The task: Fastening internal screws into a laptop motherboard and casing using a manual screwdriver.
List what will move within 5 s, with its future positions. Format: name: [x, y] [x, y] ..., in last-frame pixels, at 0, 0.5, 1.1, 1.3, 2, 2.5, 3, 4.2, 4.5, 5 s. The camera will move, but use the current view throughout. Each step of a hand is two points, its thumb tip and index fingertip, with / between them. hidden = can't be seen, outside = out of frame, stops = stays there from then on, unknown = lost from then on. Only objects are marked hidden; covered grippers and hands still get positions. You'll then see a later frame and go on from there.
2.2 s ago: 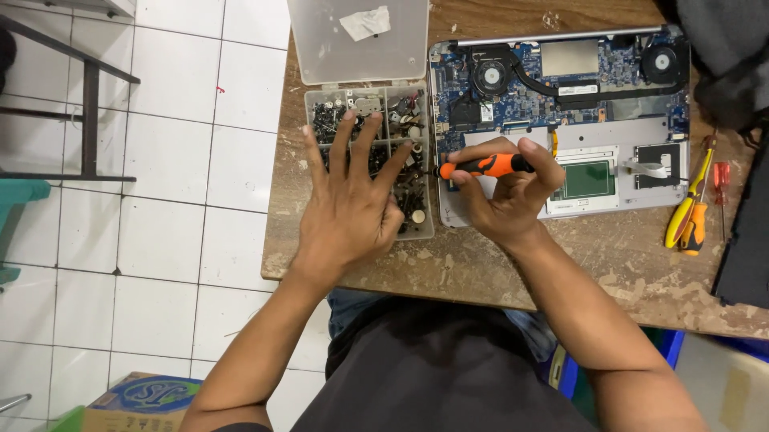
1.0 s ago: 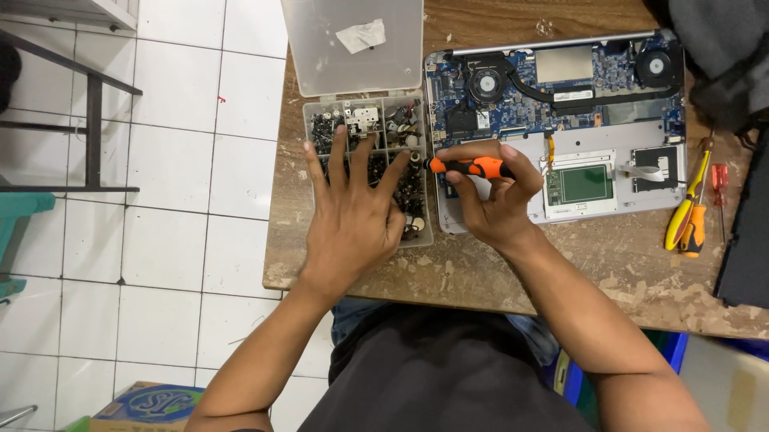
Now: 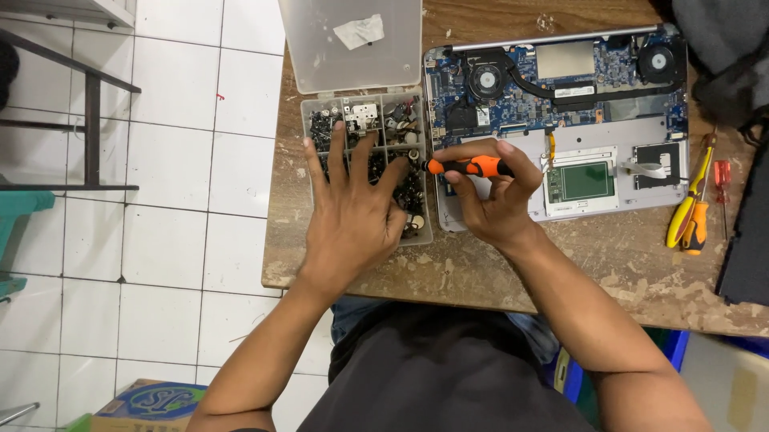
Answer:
orange and black screwdriver: [471, 167] [474, 166] [479, 163] [474, 158] [459, 151] [460, 153] [475, 156] [423, 143] [425, 141] [499, 138]
left hand: [394, 204]/[403, 160] [396, 208]/[396, 179] [402, 207]/[398, 178] [404, 205]/[416, 152] [404, 202]/[407, 157] [398, 201]/[394, 161] [403, 200]/[407, 153] [400, 203]/[392, 154] [399, 201]/[393, 153] [437, 197]/[410, 158]
right hand: [449, 170]/[495, 150] [455, 168]/[500, 150] [461, 165]/[508, 150] [457, 161]/[502, 142] [446, 155]/[480, 132] [447, 158]/[480, 132] [459, 160]/[500, 140] [416, 156]/[407, 118] [416, 156]/[413, 116] [491, 147]/[551, 87]

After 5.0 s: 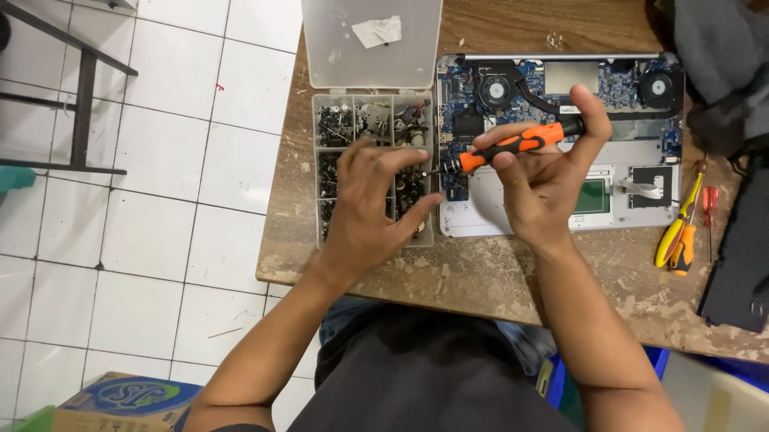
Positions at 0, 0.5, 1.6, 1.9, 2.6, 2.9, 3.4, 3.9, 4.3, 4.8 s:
orange and black screwdriver: [511, 145] [507, 144] [520, 146] [526, 147] [564, 153] [596, 161] [658, 187] [714, 196] outside [724, 155]
tiny black screw: [424, 174] [438, 175] [447, 179] [453, 178] [477, 177] [503, 180] [571, 194] [617, 200] [672, 189] [670, 167]
left hand: [444, 199]/[421, 159] [446, 186]/[429, 151] [462, 191]/[448, 179] [458, 185]/[449, 178] [465, 184]/[464, 174] [488, 187]/[488, 177] [563, 197]/[567, 191] [606, 213]/[607, 184] [575, 244]/[592, 200] [601, 226]/[610, 189]
right hand: [502, 153]/[567, 99] [504, 149]/[551, 94] [520, 148]/[565, 98] [523, 149]/[572, 99] [547, 157]/[618, 111] [579, 166]/[646, 129] [645, 186]/[700, 163] [694, 195]/outside [731, 155]/outside [682, 161]/outside

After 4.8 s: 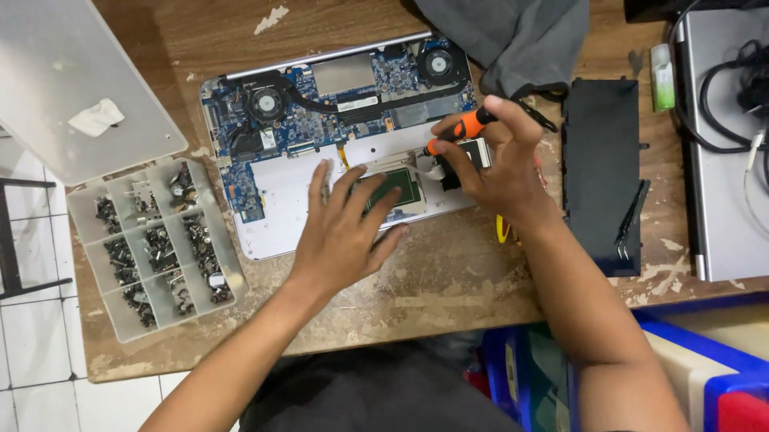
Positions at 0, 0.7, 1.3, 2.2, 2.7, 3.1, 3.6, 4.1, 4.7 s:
orange and black screwdriver: [457, 131] [442, 131] [430, 135] [419, 141] [437, 132] [437, 125] [440, 132] [451, 128] [456, 134]
left hand: [407, 226]/[396, 189] [432, 216]/[417, 176] [432, 216]/[416, 178] [428, 220]/[416, 179] [427, 222]/[417, 177] [428, 222]/[419, 177] [430, 222]/[418, 175] [431, 220]/[419, 170] [388, 202]/[390, 171]
right hand: [437, 145]/[488, 97] [422, 142]/[458, 103] [419, 150]/[437, 114] [404, 154]/[419, 124] [417, 149]/[442, 120] [418, 142]/[446, 111] [421, 148]/[452, 113] [435, 141]/[480, 100] [444, 147]/[506, 106]

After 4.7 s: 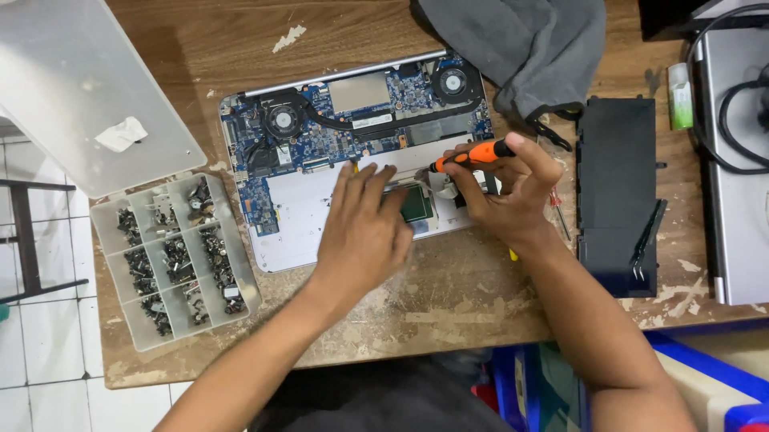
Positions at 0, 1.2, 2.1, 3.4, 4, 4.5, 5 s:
orange and black screwdriver: [469, 157] [331, 236] [164, 253] [187, 279] [179, 284] [172, 290] [172, 298]
left hand: [400, 221]/[402, 190] [244, 260]/[232, 240] [138, 280]/[124, 259] [181, 326]/[186, 322] [122, 329]/[129, 340] [126, 339]/[151, 311] [126, 349]/[146, 315]
right hand: [456, 168]/[520, 132] [328, 232]/[360, 212] [175, 254]/[163, 233] [197, 282]/[188, 276] [187, 284]/[179, 280] [181, 293]/[175, 288] [181, 301]/[175, 299]

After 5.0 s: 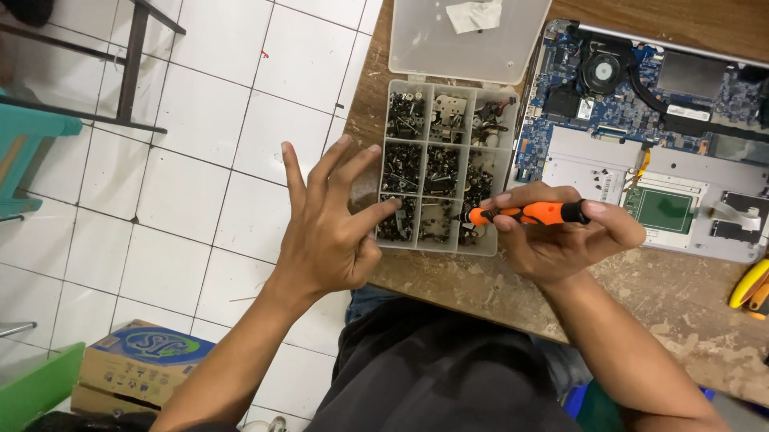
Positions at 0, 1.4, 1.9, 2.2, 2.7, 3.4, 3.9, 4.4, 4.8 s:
orange and black screwdriver: [524, 215] [468, 209] [460, 215] [455, 213] [442, 209] [439, 207] [452, 214] [458, 219] [458, 221]
left hand: [372, 235]/[397, 209] [403, 236]/[397, 213] [402, 234]/[403, 201] [396, 233]/[401, 210] [369, 241]/[387, 221] [379, 237]/[390, 220] [399, 257]/[388, 203] [417, 263]/[389, 201] [413, 269]/[403, 217]
right hand: [502, 218]/[578, 223] [454, 213]/[507, 208] [450, 216]/[498, 221] [445, 216]/[492, 218] [431, 215]/[469, 205] [425, 211]/[466, 196] [436, 216]/[485, 214] [442, 221]/[495, 223] [441, 222]/[494, 224]

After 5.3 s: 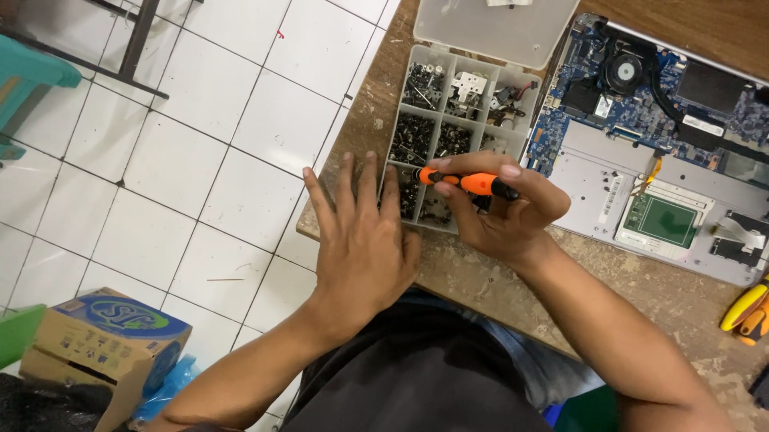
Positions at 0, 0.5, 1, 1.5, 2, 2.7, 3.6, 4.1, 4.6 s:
orange and black screwdriver: [464, 181] [468, 179] [478, 166] [527, 161] [574, 154] [599, 153] [613, 152] [611, 162] [591, 164]
left hand: [415, 231]/[392, 167] [389, 231]/[403, 201] [382, 195]/[377, 194] [393, 197]/[380, 217] [396, 192]/[384, 203] [454, 176]/[448, 164] [441, 169]/[470, 149] [438, 158]/[470, 148] [443, 161]/[478, 150]
right hand: [441, 186]/[502, 176] [446, 183]/[508, 178] [461, 164]/[521, 159] [505, 164]/[584, 139] [555, 157]/[636, 141] [572, 152]/[660, 155] [589, 154]/[676, 164] [582, 164]/[675, 175] [568, 165]/[652, 179]

